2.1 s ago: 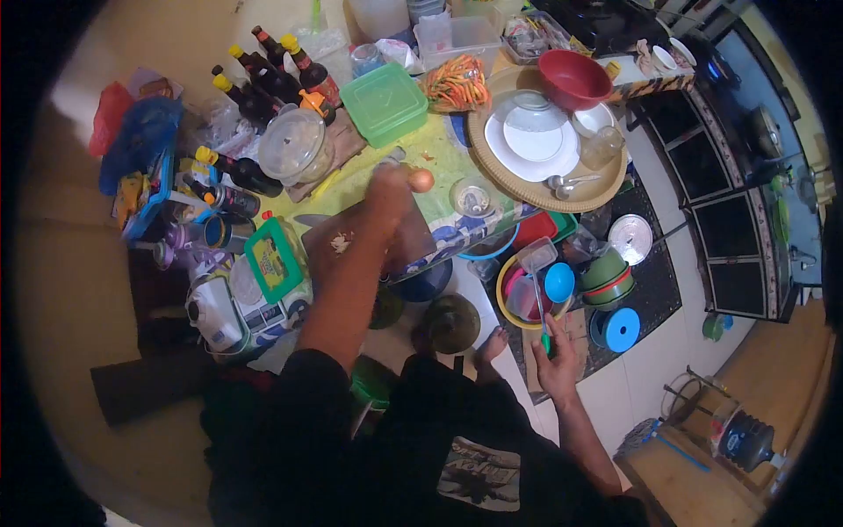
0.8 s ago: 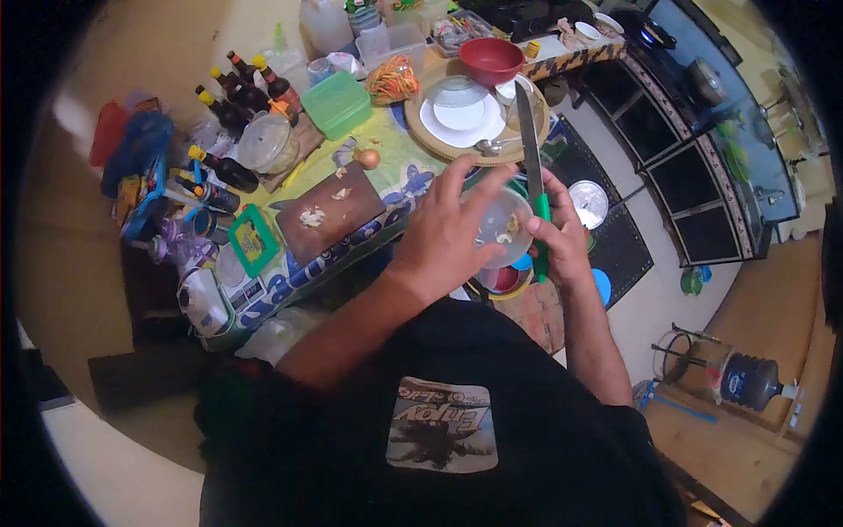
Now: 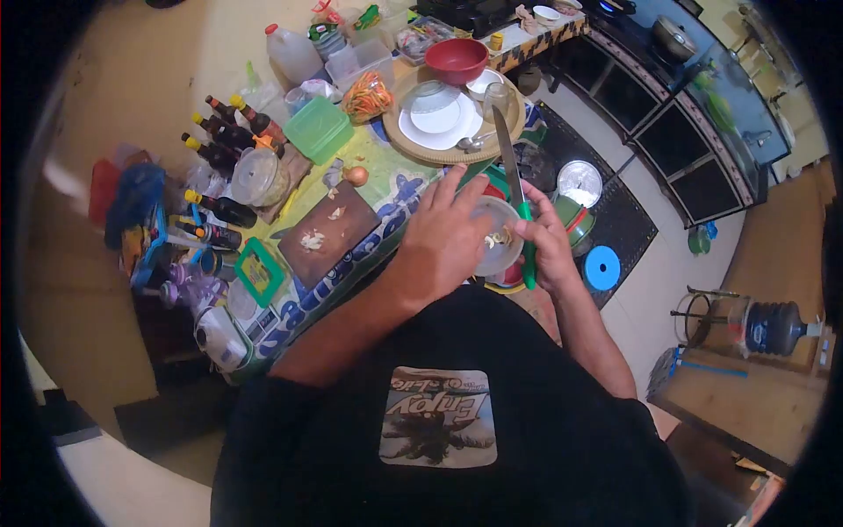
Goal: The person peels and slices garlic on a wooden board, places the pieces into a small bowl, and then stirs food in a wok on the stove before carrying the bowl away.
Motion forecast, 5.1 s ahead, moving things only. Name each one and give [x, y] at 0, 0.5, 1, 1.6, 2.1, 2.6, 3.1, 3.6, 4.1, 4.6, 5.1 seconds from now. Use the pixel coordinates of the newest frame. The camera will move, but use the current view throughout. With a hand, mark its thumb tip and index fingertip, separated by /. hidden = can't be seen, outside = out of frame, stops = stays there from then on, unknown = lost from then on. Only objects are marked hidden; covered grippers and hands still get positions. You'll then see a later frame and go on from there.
green-handled kitchen knife: [515, 188] [518, 208] [476, 244] [400, 233] [366, 212] [351, 210] [349, 206] [352, 203] [374, 208] [387, 207] [384, 202]
small clear plastic bowl: [494, 236] [496, 251] [441, 252] [375, 256] [344, 237] [332, 231] [332, 228] [328, 227] [348, 231] [359, 230] [355, 223]
chopped garlic pieces: [312, 241] [312, 241] [312, 241] [303, 237] [295, 233] [334, 235] [335, 233] [330, 232] [351, 235] [362, 235] [357, 226]
left hand: [482, 240]/[490, 228] [488, 254]/[497, 239] [355, 272]/[347, 260] [322, 238]/[320, 230] [296, 231]/[297, 227] [320, 224]/[324, 217] [323, 232]/[327, 227] [302, 215]/[306, 205] [317, 248]/[318, 235] [304, 224]/[301, 225] [315, 215]/[316, 210]
right hand: [515, 222]/[519, 184] [518, 239]/[522, 202] [469, 239]/[475, 218] [395, 243]/[401, 224] [358, 224]/[369, 208] [345, 220]/[351, 204] [346, 217]/[350, 201] [346, 214]/[354, 198] [371, 219]/[378, 200] [383, 222]/[391, 205] [379, 215]/[387, 197]

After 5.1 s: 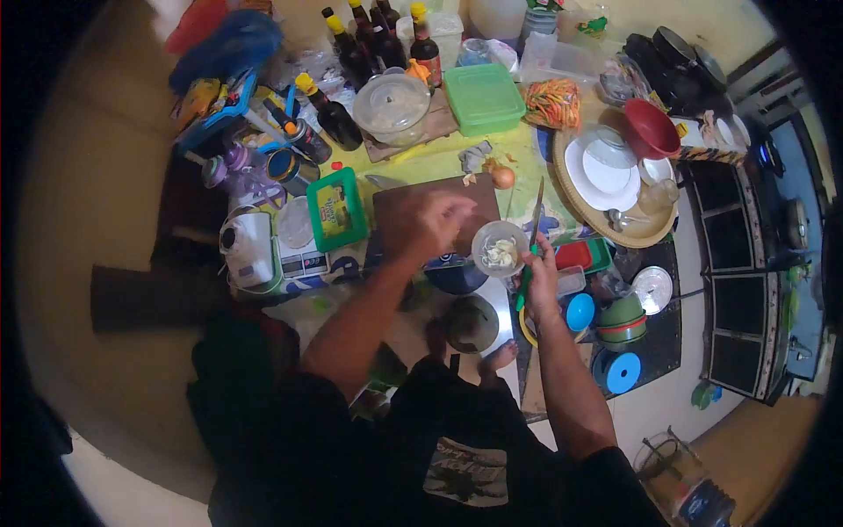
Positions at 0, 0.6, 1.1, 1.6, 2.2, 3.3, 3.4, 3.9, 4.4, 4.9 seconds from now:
green-handled kitchen knife: [533, 240] [552, 217] [570, 233] [585, 343] [594, 387] [611, 379] [611, 379] [596, 361] [450, 256] [446, 241]
small clear plastic bowl: [499, 248] [522, 218] [539, 206] stops
brown onion: [502, 177] [502, 177] [502, 177] [502, 177] [502, 177] [507, 177] [507, 178] [487, 148] [416, 225] [418, 220]
chopped garlic pieces: [499, 253] [521, 221] [539, 210] stops
left hand: [466, 215]/[469, 208] [427, 215]/[429, 210] [438, 212]/[443, 206] [435, 200]/[431, 198] [431, 199]/[419, 194] [510, 182]/[517, 167] [505, 188]/[511, 173] [494, 163]/[491, 138] [416, 237]/[410, 209] [426, 232]/[415, 209]
right hand: [525, 253]/[537, 233] [538, 228]/[553, 213] [554, 249]/[575, 232] [567, 362]/[586, 344] [577, 399]/[599, 382] [589, 395]/[615, 379] [589, 397]/[615, 381] [586, 378]/[601, 363] [472, 299]/[468, 267] [463, 281]/[459, 246]

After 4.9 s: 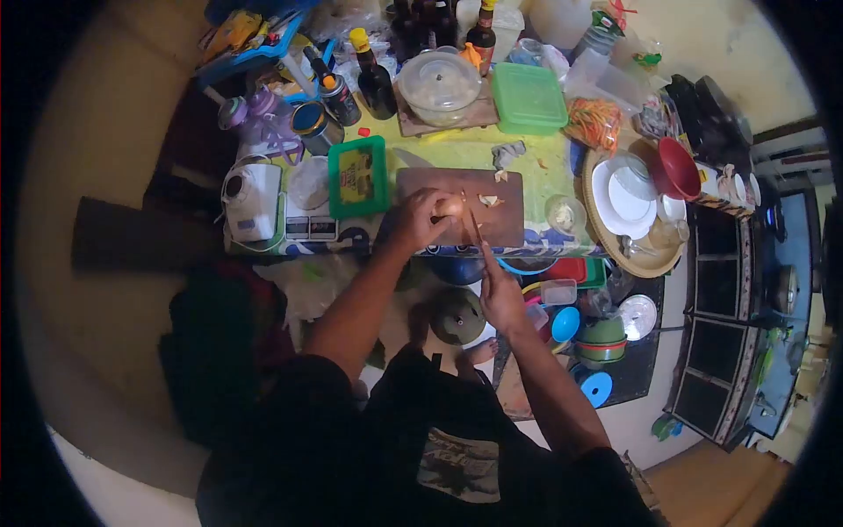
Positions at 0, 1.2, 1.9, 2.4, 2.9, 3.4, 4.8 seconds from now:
green-handled kitchen knife: [476, 235] [471, 224] [489, 227] [568, 215] [683, 337] [658, 340] [657, 402]
brown onion: [449, 207] [452, 200] [445, 209] [525, 247] [605, 376] [574, 390] [553, 372]
small onion piece: hidden hidden hidden [540, 254] [639, 363] [615, 376] [624, 417]
left hand: [455, 221]/[448, 195] [454, 212]/[449, 193] [451, 216]/[452, 196] [526, 259]/[533, 229] [621, 374]/[625, 356] [601, 380]/[593, 377] [585, 364]/[577, 360]
right hand: [484, 277]/[488, 242] [477, 251]/[476, 221] [495, 236]/[500, 213] [538, 270]/[555, 239] [651, 367]/[658, 346] [614, 390]/[623, 367] [627, 418]/[617, 413]

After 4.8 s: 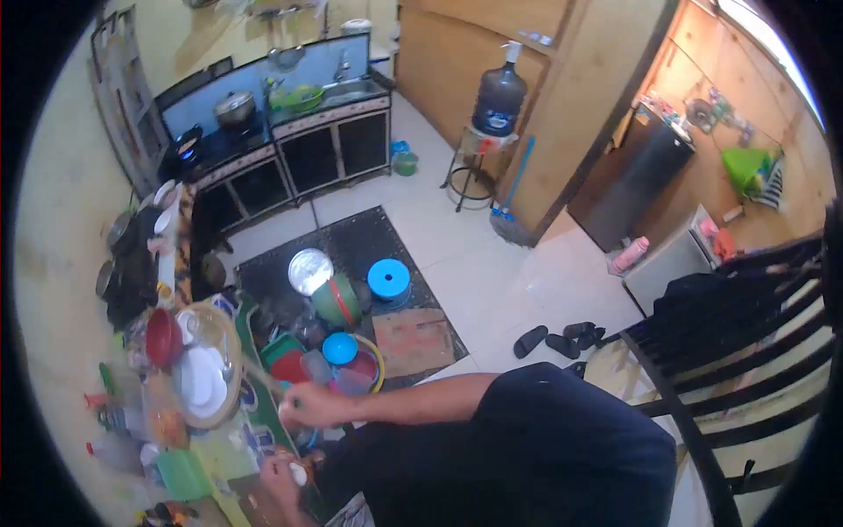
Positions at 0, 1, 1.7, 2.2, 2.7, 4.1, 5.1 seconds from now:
green-handled kitchen knife: [263, 382] [224, 465] outside outside outside outside [242, 522]
brown onion: [298, 473] [240, 512] [244, 523] stops
small onion piece: [290, 406] [279, 435] [250, 517] outside [270, 523] [267, 516] [267, 514]
left hand: [279, 453]/[283, 454] [244, 508]/[238, 507] [253, 523]/[250, 517] outside [270, 518]/[264, 521] [268, 512]/[263, 513] [269, 517]/[266, 519]
right hand: [285, 410]/[292, 412] [277, 433]/[284, 433] [253, 510]/[254, 509] [285, 501]/[266, 508] [292, 503]/[272, 508] [296, 496]/[273, 500] [287, 496]/[267, 500]

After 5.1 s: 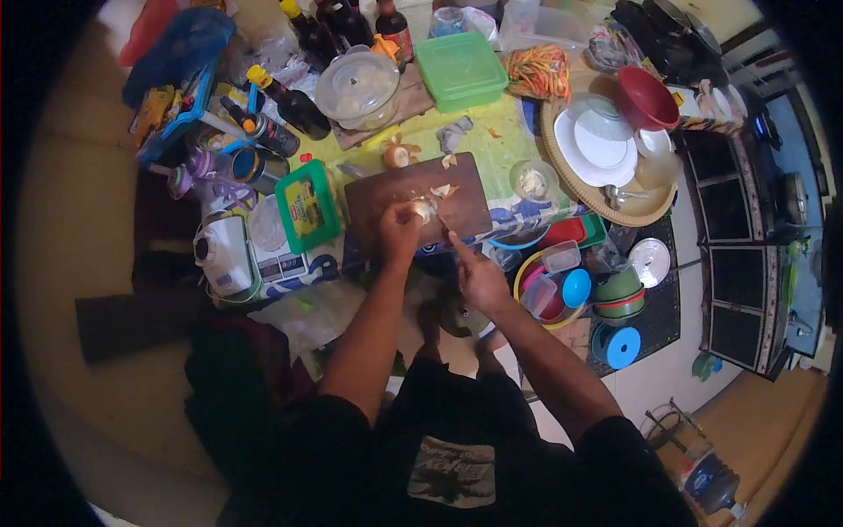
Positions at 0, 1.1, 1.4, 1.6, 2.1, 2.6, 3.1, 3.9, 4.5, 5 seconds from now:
green-handled kitchen knife: [444, 227] [445, 182] [430, 190] [486, 269] stops
small onion piece: [421, 209] [423, 214] [426, 217] [424, 217] [419, 209] [437, 219] [459, 245] [515, 306] [518, 340] [514, 376]
left hand: [417, 212]/[411, 203] [426, 226]/[422, 212] [425, 217]/[428, 205] [418, 213]/[420, 206] [408, 206]/[406, 202] [437, 231]/[441, 220] [464, 253]/[453, 243] [507, 314]/[503, 294] [510, 343]/[509, 334] [498, 360]/[498, 350]
right hand: [461, 266]/[455, 231] [461, 214]/[459, 183] [456, 233]/[452, 205] [439, 265]/[443, 241] [417, 226]/[419, 210] [444, 229]/[445, 206] [480, 265]/[480, 240] [535, 343]/[544, 307] [544, 362]/[556, 340] [546, 423]/[546, 390]

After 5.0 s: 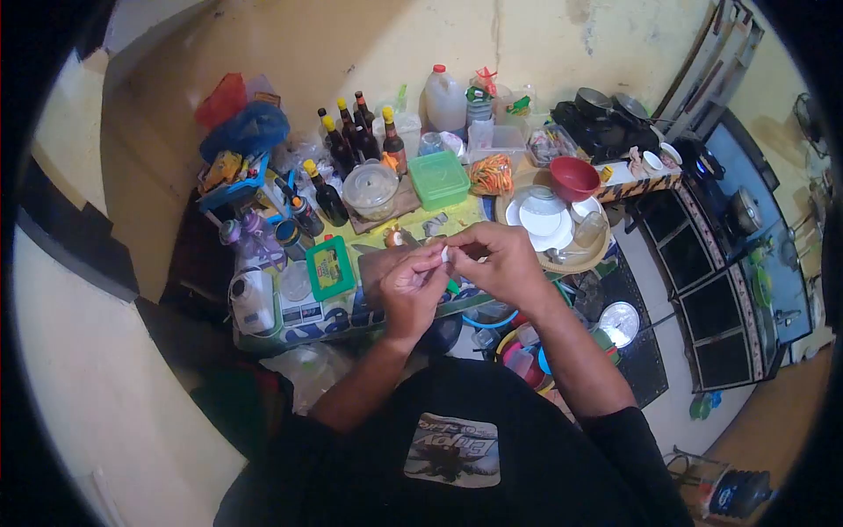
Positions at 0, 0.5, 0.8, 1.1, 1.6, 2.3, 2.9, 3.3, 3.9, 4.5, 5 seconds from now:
small onion piece: [445, 254] [451, 259] [443, 257] [443, 256] [432, 253] [427, 249] [432, 256] [437, 266] [440, 275] [443, 274] [419, 264]
left hand: [443, 266]/[441, 257] [446, 269]/[448, 261] [427, 257]/[433, 257] [432, 257]/[436, 260] [415, 252]/[416, 240] [416, 252]/[414, 242] [433, 265]/[427, 240] [437, 271]/[438, 252] [439, 276]/[441, 259] [440, 275]/[442, 254] [412, 265]/[413, 251]
right hand: [455, 254]/[452, 243] [467, 257]/[468, 248] [466, 271]/[463, 249] [464, 271]/[452, 250] [446, 281]/[448, 261] [448, 261]/[453, 257] [451, 260]/[450, 247] [452, 266]/[456, 257] [461, 278]/[461, 269] [470, 283]/[470, 274] [465, 313]/[468, 306]

